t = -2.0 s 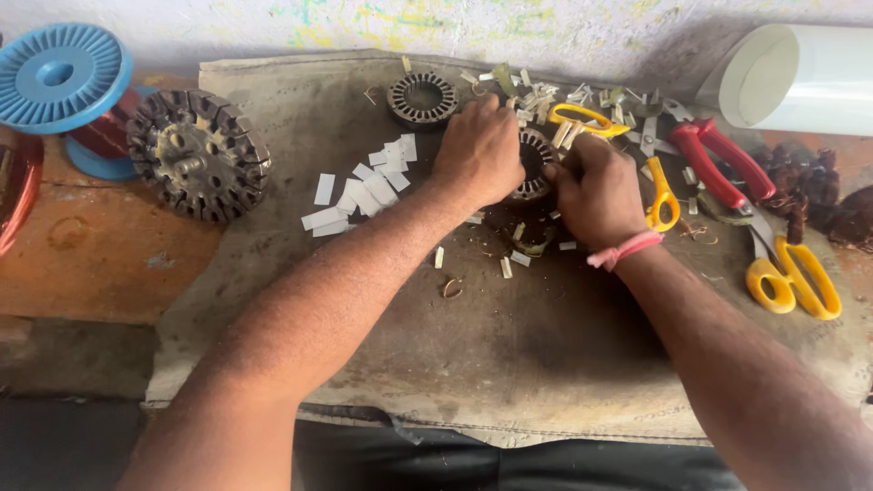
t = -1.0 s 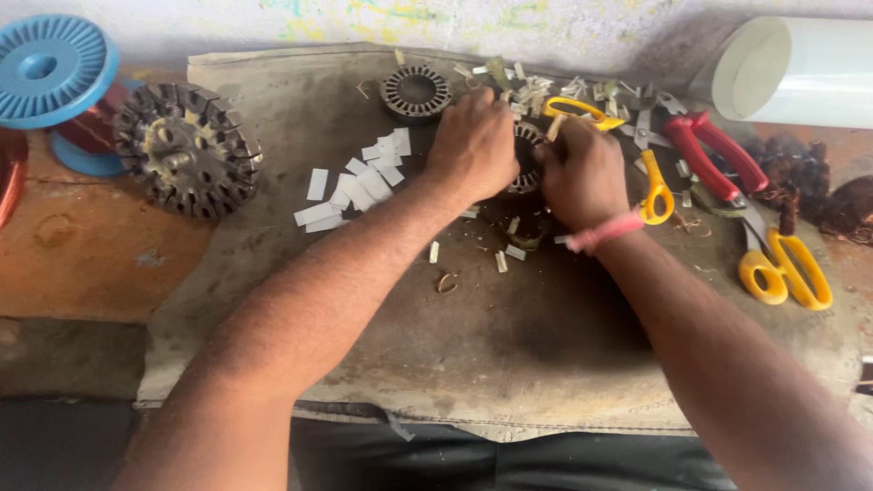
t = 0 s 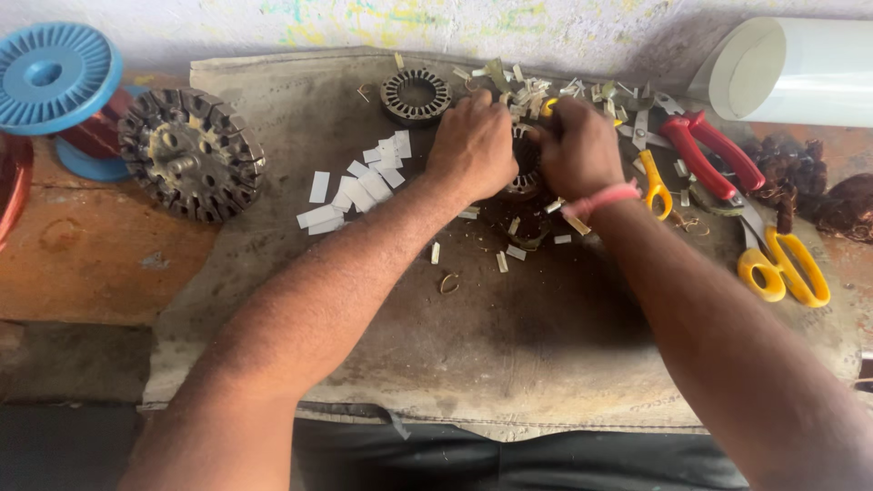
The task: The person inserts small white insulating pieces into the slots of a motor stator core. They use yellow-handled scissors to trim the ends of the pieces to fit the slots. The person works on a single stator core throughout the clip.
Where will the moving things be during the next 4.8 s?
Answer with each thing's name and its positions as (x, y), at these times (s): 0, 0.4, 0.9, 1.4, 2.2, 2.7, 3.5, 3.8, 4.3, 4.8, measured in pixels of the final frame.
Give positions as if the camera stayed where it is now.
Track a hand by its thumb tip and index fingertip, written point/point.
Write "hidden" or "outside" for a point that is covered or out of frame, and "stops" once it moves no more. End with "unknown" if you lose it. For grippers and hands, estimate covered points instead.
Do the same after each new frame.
dark flat scraper blade: hidden hidden hidden (588, 130) (549, 123) (566, 153) hidden hidden hidden hidden
left hand: (494, 156)/(495, 138) (497, 160)/(494, 135) (497, 161)/(494, 139) (542, 111)/(526, 93) (529, 124)/(525, 124) (542, 211)/(531, 99) (525, 207)/(525, 114) (531, 204)/(528, 107) (530, 211)/(524, 119) (533, 208)/(526, 118)
right hand: (533, 130)/(553, 136) (541, 153)/(563, 155) (545, 145)/(559, 151) (611, 86)/(623, 72) (547, 134)/(549, 111) (559, 157)/(568, 161) (544, 154)/(564, 156) stops

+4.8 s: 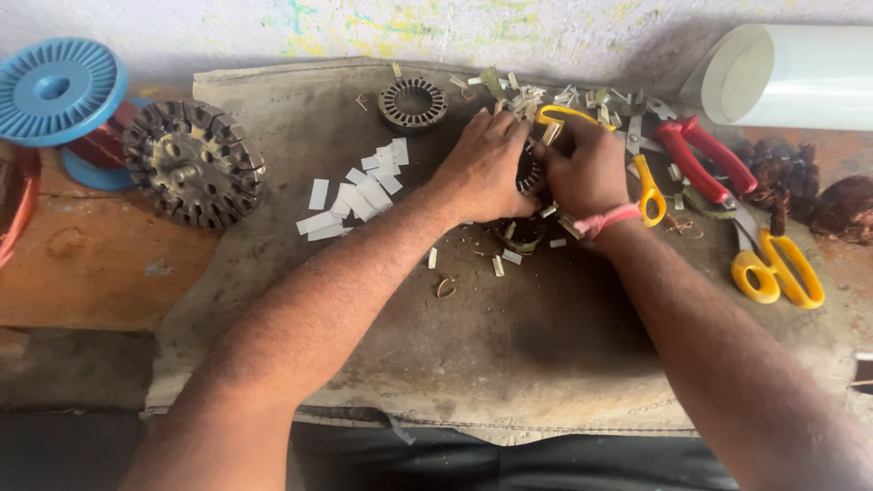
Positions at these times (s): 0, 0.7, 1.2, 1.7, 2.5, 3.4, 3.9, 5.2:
dark flat scraper blade: hidden hidden hidden hidden hidden (594, 148) (560, 174) hidden
left hand: (531, 209)/(523, 119) (532, 208)/(522, 121) (531, 206)/(523, 114) (531, 210)/(523, 118) (539, 217)/(530, 125) (540, 136)/(540, 120) (493, 158)/(509, 122) (484, 157)/(488, 132)
right hand: (539, 152)/(560, 153) (541, 157)/(556, 148) (534, 163)/(554, 163) (533, 161)/(553, 160) (613, 115)/(627, 126) (592, 122)/(597, 125) (552, 162)/(561, 158) (525, 150)/(543, 149)

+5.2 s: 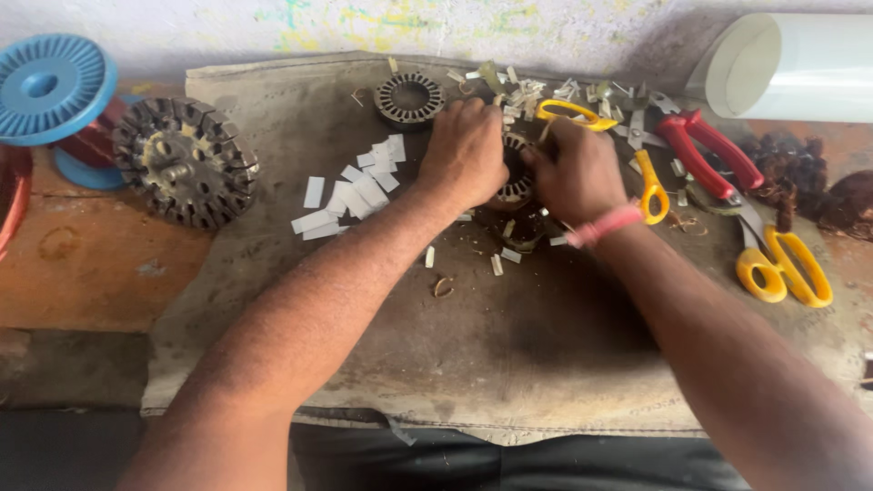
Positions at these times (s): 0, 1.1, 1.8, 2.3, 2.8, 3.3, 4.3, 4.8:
right hand: (529, 150)/(548, 149) (530, 152)/(551, 154) (531, 151)/(555, 151) (534, 160)/(559, 154) (533, 167)/(559, 160) (535, 174)/(557, 171) (529, 154)/(553, 152) (523, 144)/(546, 143)

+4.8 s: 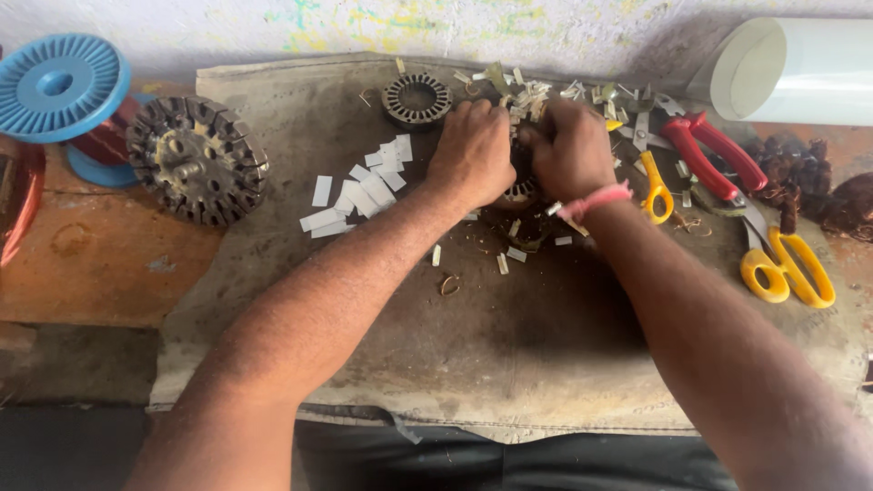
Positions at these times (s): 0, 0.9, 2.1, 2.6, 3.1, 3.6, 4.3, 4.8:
slotted ring-shaped metal stator core: (513, 170) (513, 171) (511, 169) (510, 174) (543, 149) (518, 156) (515, 151) (518, 169)
dark flat scraper blade: hidden hidden hidden hidden (601, 138) (600, 136) (597, 141) (586, 164)
left hand: (496, 157)/(499, 133) (494, 156)/(498, 132) (494, 160)/(495, 133) (490, 159)/(489, 138) (547, 150)/(556, 108) (537, 161)/(531, 143) (529, 118)/(525, 123) (530, 155)/(509, 131)
right hand: (526, 140)/(549, 139) (526, 138)/(546, 138) (533, 166)/(556, 162) (535, 136)/(548, 116) (596, 96)/(605, 89) (595, 96)/(602, 89) (599, 105)/(601, 92) (566, 131)/(571, 115)

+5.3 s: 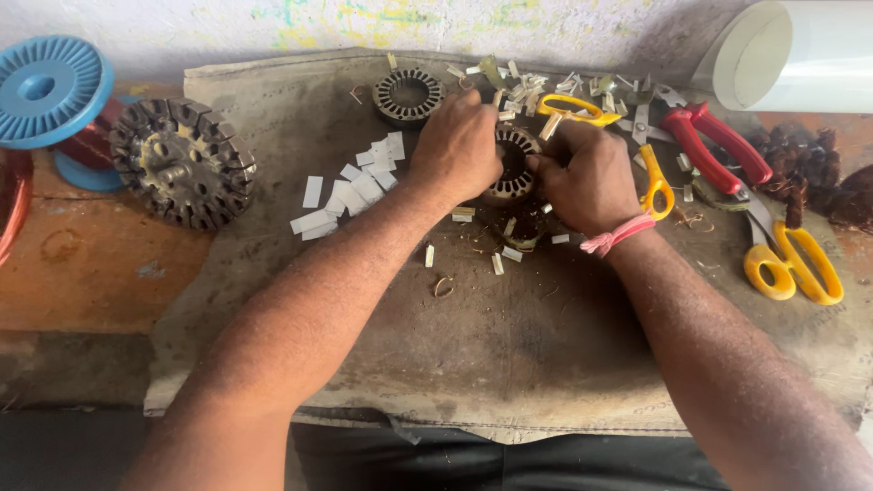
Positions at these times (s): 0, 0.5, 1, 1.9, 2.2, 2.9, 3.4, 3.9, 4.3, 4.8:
right hand: (536, 158)/(554, 153) (527, 152)/(545, 154) (531, 152)/(551, 158) (533, 162)/(552, 164) (508, 128)/(529, 127) (533, 163)/(557, 160) (529, 159)/(552, 157) (533, 155)/(552, 156) (531, 159)/(552, 161) (529, 149)/(550, 151)

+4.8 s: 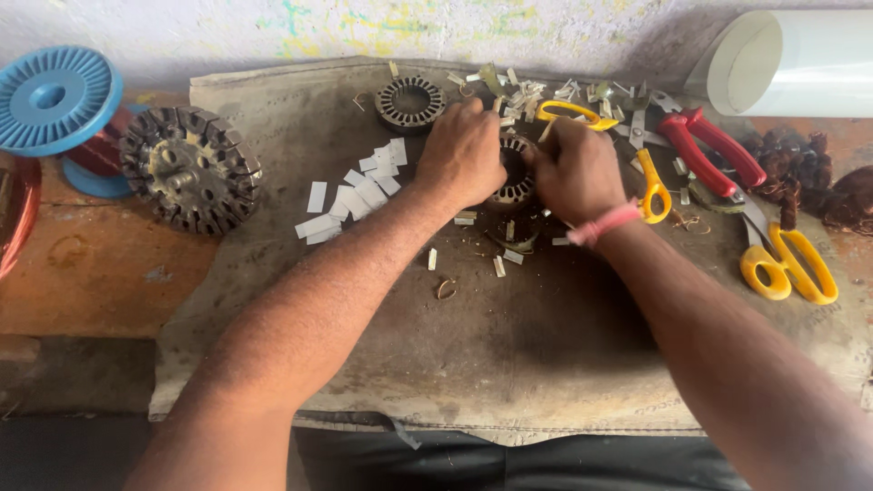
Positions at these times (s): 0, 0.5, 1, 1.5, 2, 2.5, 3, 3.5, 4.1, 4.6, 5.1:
slotted ring-shaped metal stator core: (507, 170) (506, 173) (506, 171) (509, 173) (511, 173) (508, 169) (510, 169) (531, 188) (541, 170) (513, 151) (514, 177)
dark flat scraper blade: hidden hidden hidden hidden hidden hidden hidden (606, 138) (600, 139) (589, 140) (573, 165)
left hand: (485, 163)/(486, 144) (488, 161)/(488, 141) (488, 158)/(488, 141) (486, 160)/(488, 145) (490, 163)/(490, 140) (486, 159)/(486, 145) (489, 161)/(488, 140) (536, 178)/(539, 138) (558, 184)/(554, 142) (520, 156)/(497, 119) (509, 162)/(484, 149)
right hand: (531, 152)/(552, 154) (526, 146)/(548, 146) (523, 137)/(541, 136) (521, 133)/(540, 134) (524, 131)/(541, 133) (527, 131)/(545, 134) (539, 118)/(556, 118) (613, 94)/(624, 107) (609, 97)/(623, 110) (594, 103)/(596, 106) (556, 141)/(564, 140)

